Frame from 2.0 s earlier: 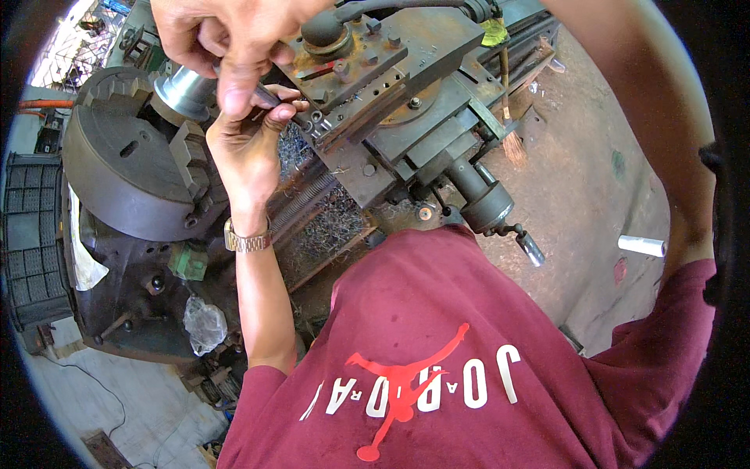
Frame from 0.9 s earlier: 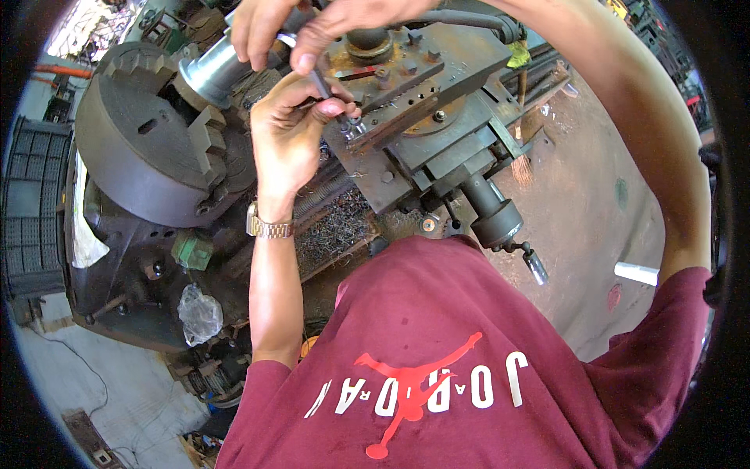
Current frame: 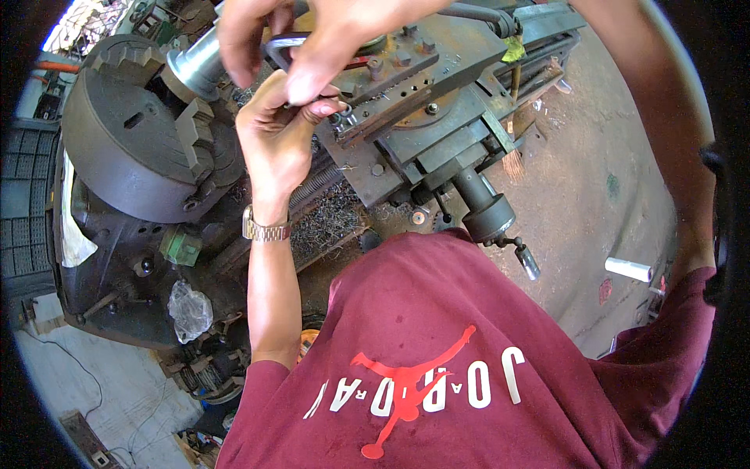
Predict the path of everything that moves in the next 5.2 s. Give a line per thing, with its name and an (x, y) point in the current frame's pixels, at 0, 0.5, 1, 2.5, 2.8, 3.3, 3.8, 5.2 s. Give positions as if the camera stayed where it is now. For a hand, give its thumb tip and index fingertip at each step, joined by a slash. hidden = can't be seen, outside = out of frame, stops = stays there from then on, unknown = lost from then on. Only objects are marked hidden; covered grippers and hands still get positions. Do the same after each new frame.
L-shaped hex key: (281, 56) hidden hidden (305, 57) (312, 57) (309, 68) (307, 82) (233, 54)
left hand: (329, 102)/(325, 92) (325, 117)/(330, 105) (328, 139)/(333, 119) (316, 120)/(309, 91) (335, 114)/(340, 111) (315, 109)/(320, 99) (319, 91)/(318, 85) (270, 75)/(270, 49)
right hand: (266, 91)/(270, 66) (251, 113)/(284, 93) (236, 77)/(260, 64) (271, 56)/(273, 44) (298, 42)/(301, 23) (270, 46)/(278, 34) (284, 83)/(308, 90) outside/(257, 24)

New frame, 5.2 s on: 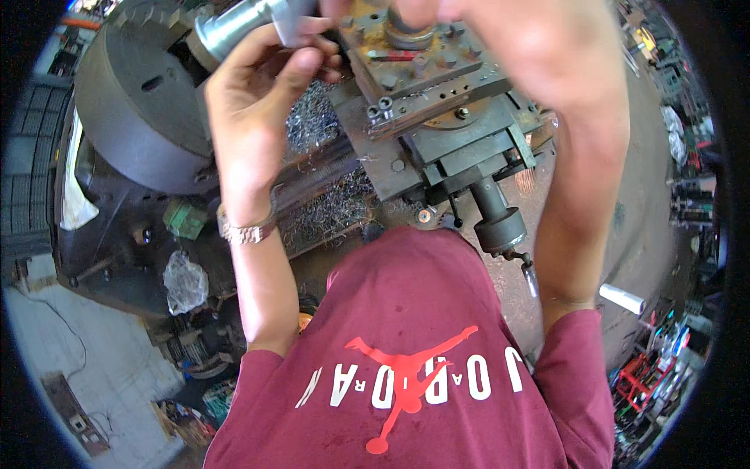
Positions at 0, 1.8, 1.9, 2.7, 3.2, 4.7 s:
L-shaped hex key: (285, 23) (336, 140) (337, 131) (387, 69) (372, 21) (356, 146)
left hand: (316, 53)/(318, 26) (385, 119)/(379, 91) (382, 120)/(373, 89) (337, 152)/(332, 129) (381, 76)/(378, 63) (287, 123)/(288, 104)
right hand: outside (281, 245)/(297, 235) (261, 233)/(281, 224) (385, 20)/(375, 22) (401, 1)/outside (273, 243)/(257, 220)

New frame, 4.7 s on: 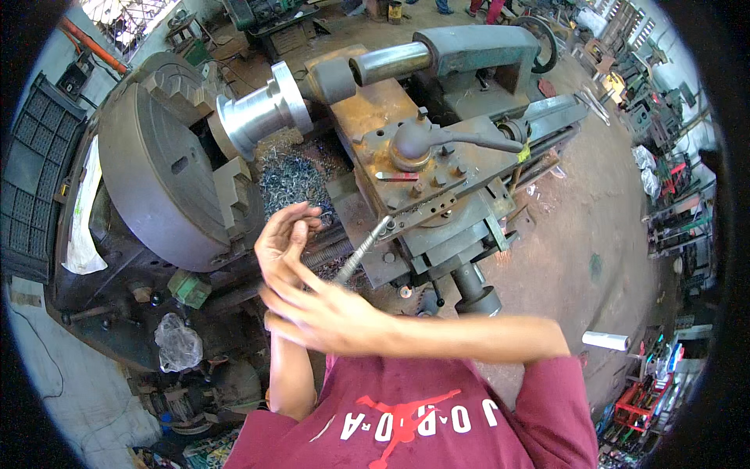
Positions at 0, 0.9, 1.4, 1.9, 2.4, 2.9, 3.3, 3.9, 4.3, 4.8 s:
L-shaped hex key: (362, 251) (386, 190) (371, 184) (380, 175) (385, 176) (376, 186) (394, 186) (399, 194) (409, 192) (394, 167)
square steel tube: (497, 233) (497, 233) (497, 233) (497, 233) (497, 233) (497, 233) (495, 213) (532, 259) (501, 239) (454, 281)
left hand: (303, 226)/(303, 207) (392, 235)/(387, 217) (401, 216)/(393, 215) (393, 204)/(368, 155) (387, 182)/(389, 164) (365, 195)/(386, 174) (379, 195)/(399, 182) (396, 211)/(402, 214) (407, 205)/(413, 205) (397, 187)/(408, 193)
right hand: (292, 328)/(278, 308) (356, 136)/(348, 134) (364, 146)/(346, 146) (383, 220)/(365, 197) (382, 227)/(367, 195) (522, 172)/(523, 162) (507, 234)/(506, 227) (556, 304)/(577, 280) (538, 312)/(558, 273) (493, 452)/(471, 439)

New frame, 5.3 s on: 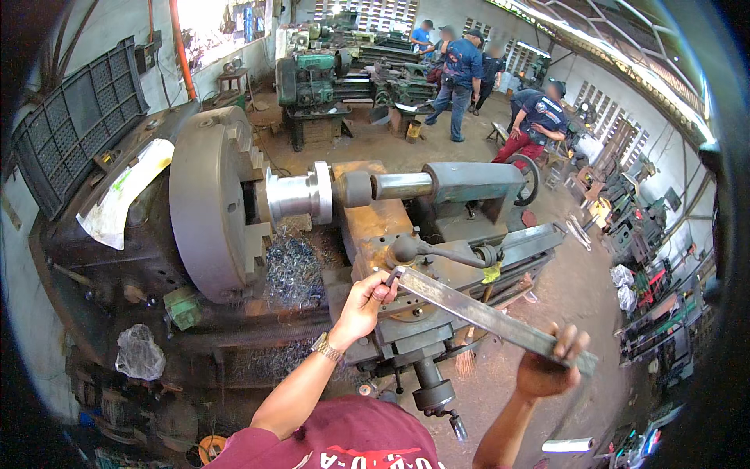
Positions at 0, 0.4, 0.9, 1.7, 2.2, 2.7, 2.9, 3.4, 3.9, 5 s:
L-shaped hex key: (393, 277) (389, 259) (382, 258) (340, 278) (372, 286) (414, 292) (406, 291) (400, 291) (381, 327) (363, 258)
square steel tube: (492, 319) (413, 342) (559, 342) (467, 315) (460, 309) hidden hidden hidden (470, 318) (470, 318)
left hand: (389, 284)/(392, 294) (387, 275)/(390, 283) (380, 275)/(386, 286) (349, 279)/(350, 277) (387, 289)/(382, 287) (367, 309)/(371, 299) (375, 302)/(378, 289) (371, 303)/(375, 294) (365, 306)/(382, 300) (362, 227)/(367, 228)
right hand: (569, 374)/(574, 357) (406, 443)/(397, 444) (621, 360)/(608, 356) (485, 323)/(475, 321) (465, 321)/(462, 321) (444, 295)/(441, 287) (436, 291)/(434, 284) (428, 288)/(425, 281) (364, 354)/(362, 356) (366, 287)/(375, 274)

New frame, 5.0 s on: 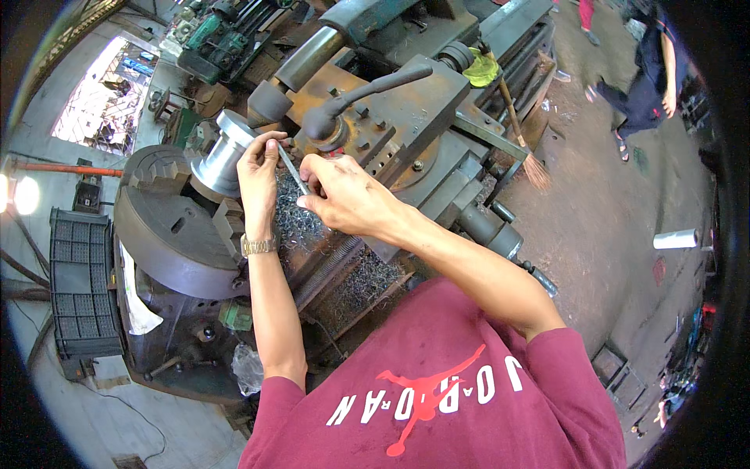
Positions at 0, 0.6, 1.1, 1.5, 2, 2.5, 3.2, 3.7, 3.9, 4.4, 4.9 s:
L-shaped hex key: (292, 168) (280, 154) (287, 176) (290, 186) (314, 200) (277, 177) (315, 201) (273, 176) (283, 183) (294, 157) (288, 162)
left hand: (274, 139)/(283, 133) (277, 178)/(276, 161) (320, 193)/(315, 184) (313, 194)/(318, 187) (324, 204)/(313, 187) (314, 196)/(313, 187) (312, 189)/(321, 190) (314, 182)/(323, 184) (318, 188)/(323, 192) (323, 184)/(337, 185) (323, 189)/(316, 182)
right hand: (305, 197)/(307, 177) (287, 153)/(280, 143) (257, 168)/(256, 161) (264, 199)/(259, 179) (240, 186)/(226, 161) (237, 177)/(240, 150) (251, 177)/(258, 138) (245, 160)/(247, 172) (263, 157)/(248, 193) (295, 142)/(268, 190) (287, 152)/(256, 197)

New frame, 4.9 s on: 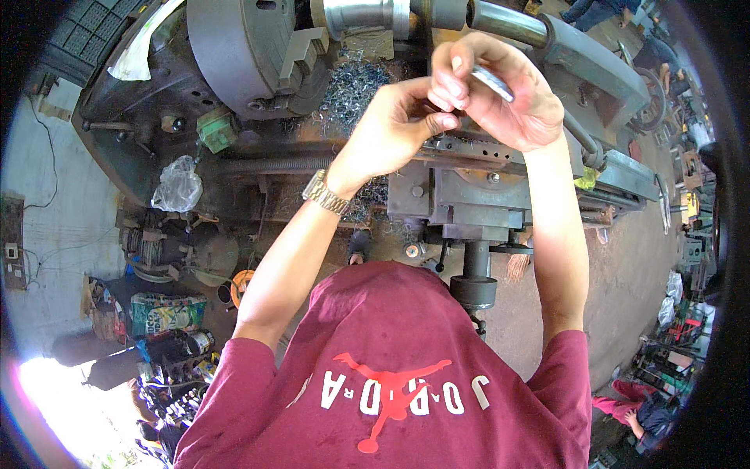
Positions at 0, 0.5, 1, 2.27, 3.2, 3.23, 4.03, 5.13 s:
L-shaped hex key: (480, 77) (487, 71) (460, 132) (518, 166) (491, 147) (493, 146) (469, 112) (396, 120)
left hand: (454, 121)/(453, 109) (480, 118)/(480, 109) (408, 113)/(425, 111) (346, 183)/(355, 186) (448, 130)/(461, 119) (452, 131)/(464, 119) (425, 110)/(431, 100) (415, 95)/(444, 93)
right hand: (543, 92)/(440, 66) (499, 48)/(470, 55) (459, 139)/(464, 129) (511, 180)/(511, 215) (529, 163)/(533, 185) (531, 160)/(534, 182) (509, 135)/(512, 128) (344, 111)/(345, 110)

